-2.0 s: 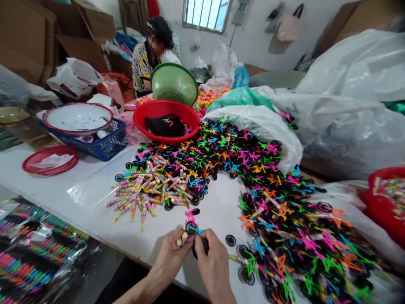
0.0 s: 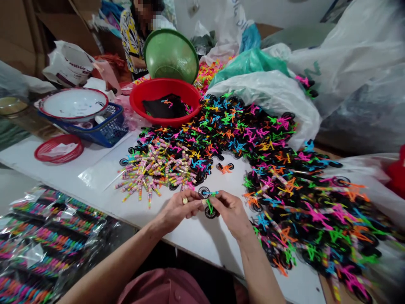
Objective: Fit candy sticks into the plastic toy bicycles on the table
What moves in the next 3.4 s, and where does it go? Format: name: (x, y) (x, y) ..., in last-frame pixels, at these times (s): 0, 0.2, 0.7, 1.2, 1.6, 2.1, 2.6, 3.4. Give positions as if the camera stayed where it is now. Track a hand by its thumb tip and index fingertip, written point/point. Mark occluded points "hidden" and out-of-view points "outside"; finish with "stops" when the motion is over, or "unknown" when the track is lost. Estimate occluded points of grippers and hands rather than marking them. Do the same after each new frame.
green toy bicycle: (209, 202) (210, 204) (200, 210) hidden hidden hidden hidden hidden
pink toy bicycle: (189, 190) (189, 190) (189, 190) (189, 190) (189, 190) (189, 190) (189, 190) (204, 197)
orange toy bicycle: (225, 168) (225, 168) (225, 168) (225, 168) (225, 168) (223, 180) (223, 187) (223, 187)
small bunch of candy sticks: (187, 201) (188, 202) (185, 216) hidden hidden hidden hidden hidden
handful of pink and yellow candy sticks: hidden hidden hidden hidden (173, 173) (180, 179) (179, 219) (178, 200)
left hand: (202, 201)/(201, 200) (202, 202)/(199, 204) (197, 209)/(196, 213) (173, 187)/(175, 182) (171, 177)/(175, 177) (184, 190)/(187, 184) (191, 220)/(195, 216) (188, 206)/(188, 202)
right hand: (210, 199)/(211, 206) (210, 199)/(211, 206) (199, 205)/(203, 215) unknown

